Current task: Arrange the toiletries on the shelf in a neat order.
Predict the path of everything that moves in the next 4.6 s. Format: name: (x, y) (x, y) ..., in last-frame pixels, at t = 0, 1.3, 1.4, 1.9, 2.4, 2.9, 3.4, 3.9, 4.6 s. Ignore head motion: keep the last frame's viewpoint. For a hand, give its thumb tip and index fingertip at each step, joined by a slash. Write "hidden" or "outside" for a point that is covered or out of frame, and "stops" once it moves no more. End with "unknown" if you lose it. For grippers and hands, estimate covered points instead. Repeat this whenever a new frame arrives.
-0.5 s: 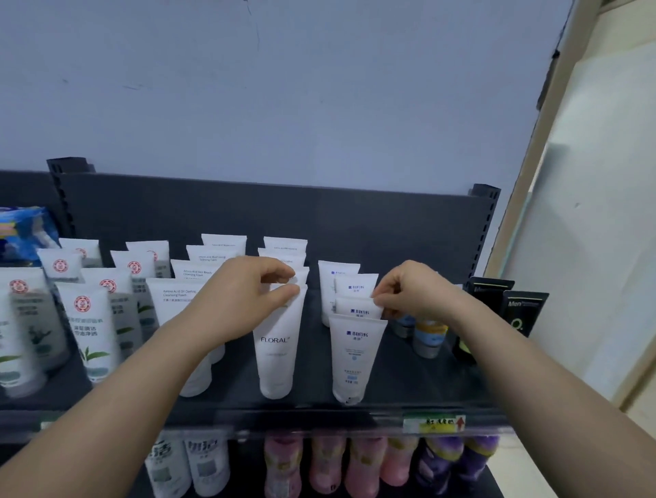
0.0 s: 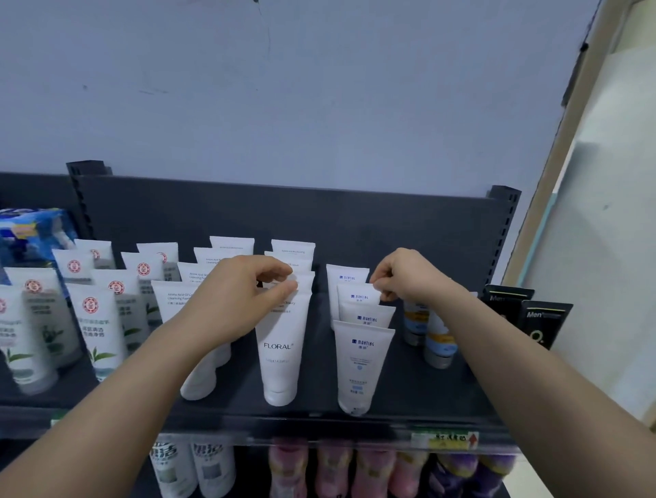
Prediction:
white and yellow Nivea Men tube: (442, 337) (448, 329) (451, 330) (445, 364) stops
white and yellow Nivea Men tube: (415, 318) (415, 318) (415, 318) (415, 318) (415, 318) (433, 315) (441, 312) stops
black and green men's face wash tube: (539, 329) (539, 329) (539, 329) (539, 329) (539, 329) (539, 329) (539, 329) (551, 369) (509, 361)
left hand: (296, 280)/(294, 272) (329, 275)/(326, 257) (347, 277)/(344, 258) (395, 317)/(390, 289) (394, 321)/(379, 293) (401, 324)/(390, 298) (428, 319)/(417, 291) (465, 334)/(451, 303) (454, 329)/(442, 301)
right hand: (383, 283)/(376, 288) (458, 287)/(450, 288) (470, 294)/(472, 299) (459, 327)/(457, 331) (447, 276)/(438, 275) (440, 299)/(436, 304) (527, 292)/(520, 271) (552, 332)/(552, 335) (529, 300)/(517, 294)

